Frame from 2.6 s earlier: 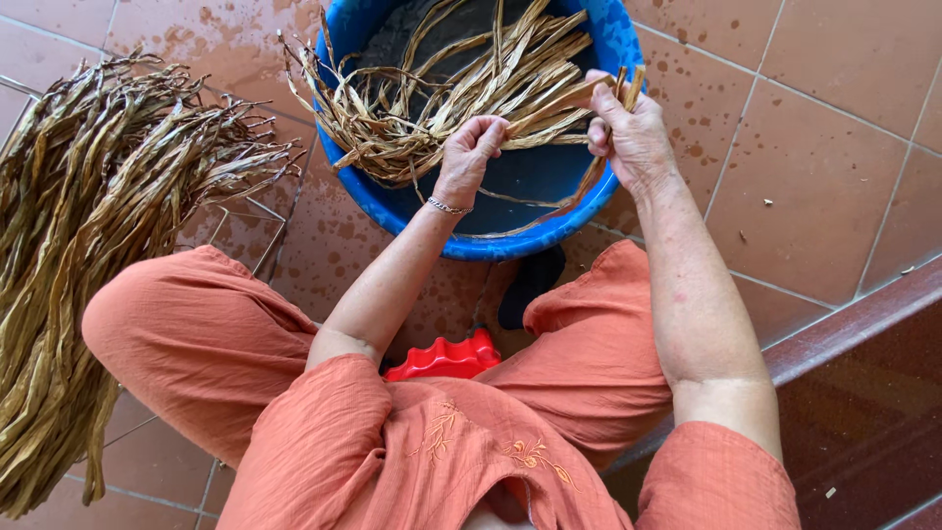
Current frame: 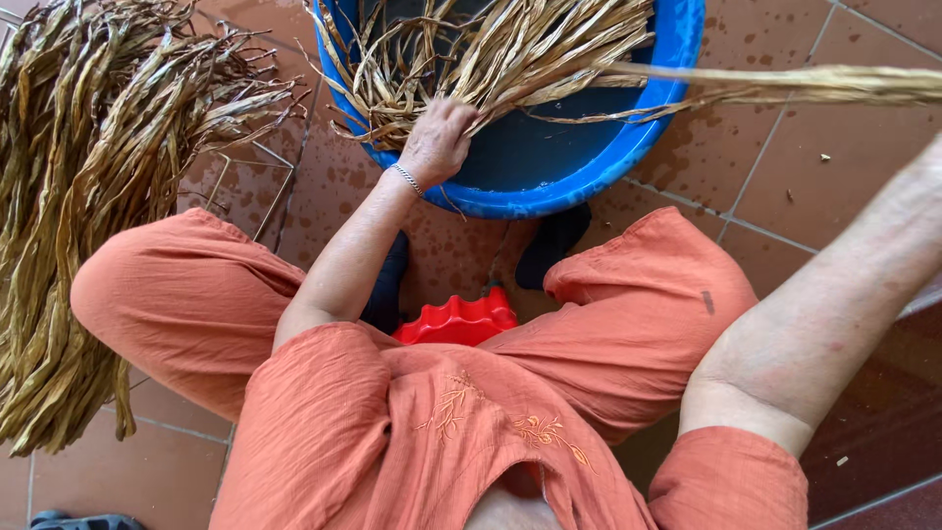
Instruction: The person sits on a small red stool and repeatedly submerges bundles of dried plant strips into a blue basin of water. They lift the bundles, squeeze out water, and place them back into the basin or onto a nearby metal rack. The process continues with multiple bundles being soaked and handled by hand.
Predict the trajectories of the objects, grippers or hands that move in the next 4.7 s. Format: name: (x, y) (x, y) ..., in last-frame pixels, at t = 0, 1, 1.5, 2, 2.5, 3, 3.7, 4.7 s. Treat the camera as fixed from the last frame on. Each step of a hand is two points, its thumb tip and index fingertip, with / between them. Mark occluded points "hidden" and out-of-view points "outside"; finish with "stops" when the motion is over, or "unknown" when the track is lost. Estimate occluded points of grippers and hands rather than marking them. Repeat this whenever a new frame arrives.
bundle of dried plant strips: (795, 85) (714, 107) (687, 115) (678, 124) (673, 102) (663, 85) (683, 62) (725, 105)
left hand: (469, 138)/(475, 109) (357, 104)/(375, 52) (509, 90)/(519, 71) (531, 115)/(543, 92) (581, 79)/(593, 50) (663, 13)/(671, 15) (647, 87)/(633, 100) (458, 142)/(460, 153)
right hand: outside outside/(810, 22) (715, 12)/(708, 20) (683, 16)/(674, 29) (686, 5)/(673, 13) outside outside outside

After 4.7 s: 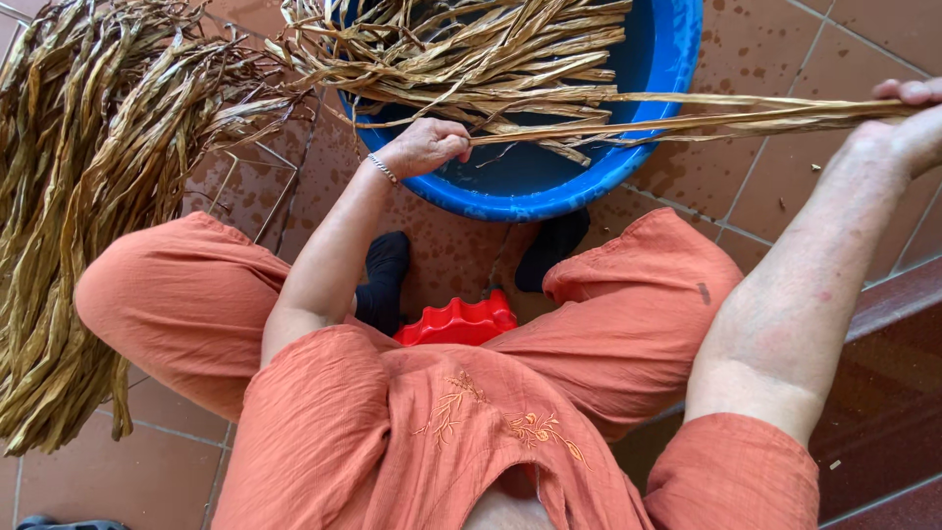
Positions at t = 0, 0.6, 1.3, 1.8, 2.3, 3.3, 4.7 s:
bundle of dried plant strips: (721, 115) (711, 133) (680, 108) (671, 94) (701, 72) (720, 113) (730, 128)
left hand: (462, 146)/(464, 157) (529, 142)/(533, 136) (645, 77)/(638, 56) (683, 25)/(693, 32) (667, 91)/(651, 99) (537, 167)/(532, 180) (494, 119)/(496, 101)
right hand: outside (814, 22)/(784, 42) (702, 2)/(694, 12) outside outside outside (915, 81)/(877, 84)

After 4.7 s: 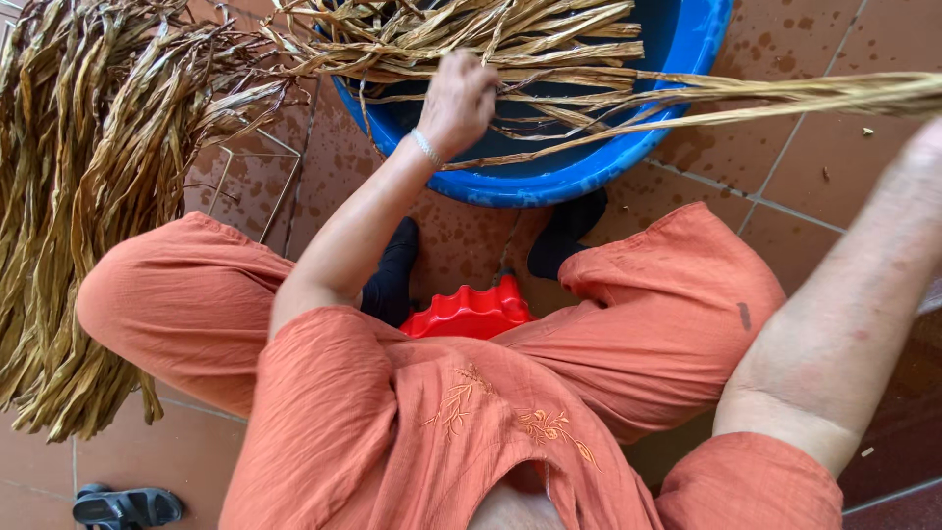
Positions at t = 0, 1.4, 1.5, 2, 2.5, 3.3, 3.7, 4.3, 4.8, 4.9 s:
bundle of dried plant strips: (765, 96) (674, 78) (651, 77) (646, 83) (689, 61) (761, 77) (748, 109) (744, 95) (711, 81) (717, 78)
left hand: (498, 96)/(500, 76) (576, 104)/(583, 64) (607, 69)/(609, 25) (636, 17)/(653, 20) (633, 104)/(634, 133) (518, 170)/(514, 185) (460, 140)/(462, 134) (560, 92)/(564, 86) (620, 69)/(629, 42) (632, 70)/(645, 39)

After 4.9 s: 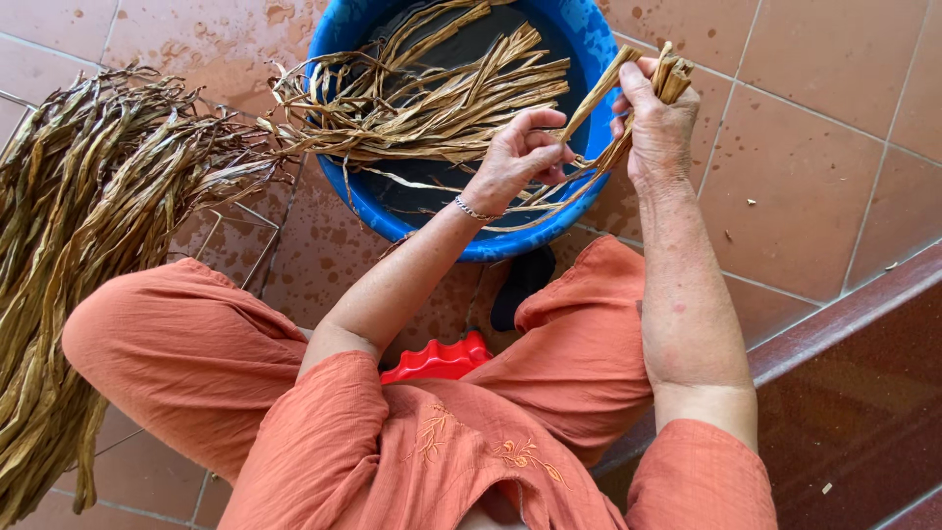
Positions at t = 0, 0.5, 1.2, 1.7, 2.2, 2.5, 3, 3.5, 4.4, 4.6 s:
bundle of dried plant strips: (618, 144) (608, 140) (647, 133) (644, 163) (652, 175) (648, 180) (617, 153) (604, 145) (655, 134) (663, 146)
left hand: (557, 140)/(564, 120) (598, 105)/(607, 113) (515, 189)/(511, 201) (444, 201)/(443, 205) (500, 179)/(507, 174) (497, 159)/(493, 159) (562, 143)/(561, 146) (600, 95)/(605, 94) (524, 191)/(522, 196) (487, 207)/(482, 208)
right hand: (628, 65)/(625, 65) (639, 60)/(624, 70) (804, 48)/(782, 51) (825, 84)/(802, 100) (698, 97)/(707, 104) (688, 91)/(677, 99) (631, 78)/(616, 71) (618, 73)/(599, 75) (802, 58)/(777, 61) (858, 83)/(830, 82)

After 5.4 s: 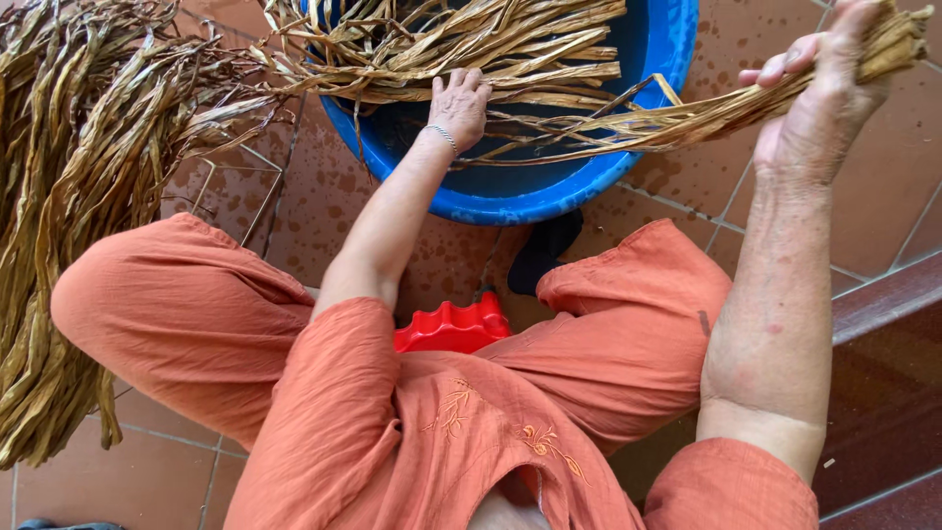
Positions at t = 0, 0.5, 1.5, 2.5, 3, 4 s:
bundle of dried plant strips: (706, 118) (682, 131) (678, 105) (717, 80) (727, 108) (684, 134)
left hand: (483, 104)/(492, 87) (511, 72)/(506, 64) (595, 103)/(605, 95) (604, 133)/(600, 150) (481, 154)/(479, 163) (535, 97)/(547, 85)
right hand: (848, 24)/(820, 29) (706, 42)/(692, 50) outside outside outside (716, 47)/(699, 56)

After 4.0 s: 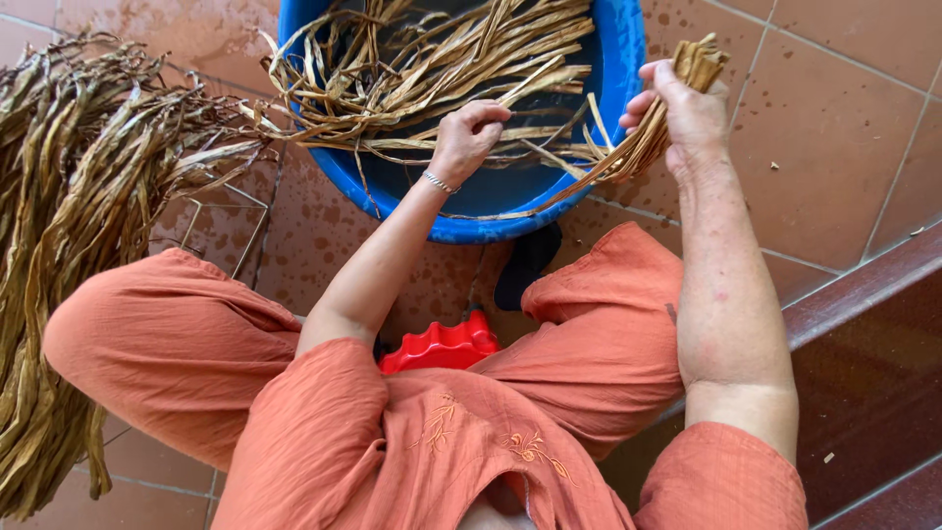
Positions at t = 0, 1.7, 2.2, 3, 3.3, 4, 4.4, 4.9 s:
bundle of dried plant strips: (642, 144) (669, 93) (675, 116) (644, 119) (654, 126) (621, 110) (614, 104) (641, 79)
left hand: (503, 121)/(513, 109) (508, 159)/(509, 165) (445, 182)/(444, 184) (445, 120)/(441, 116) (510, 149)/(510, 140) (586, 97)/(593, 69) (621, 46)/(625, 36) (596, 106)/(590, 114)
right hand: (659, 65)/(646, 73) outside (897, 55)/(888, 57) (711, 41)/(692, 47) (680, 44)/(690, 38) (653, 24)/(640, 13) (641, 18)/(624, 16) outside

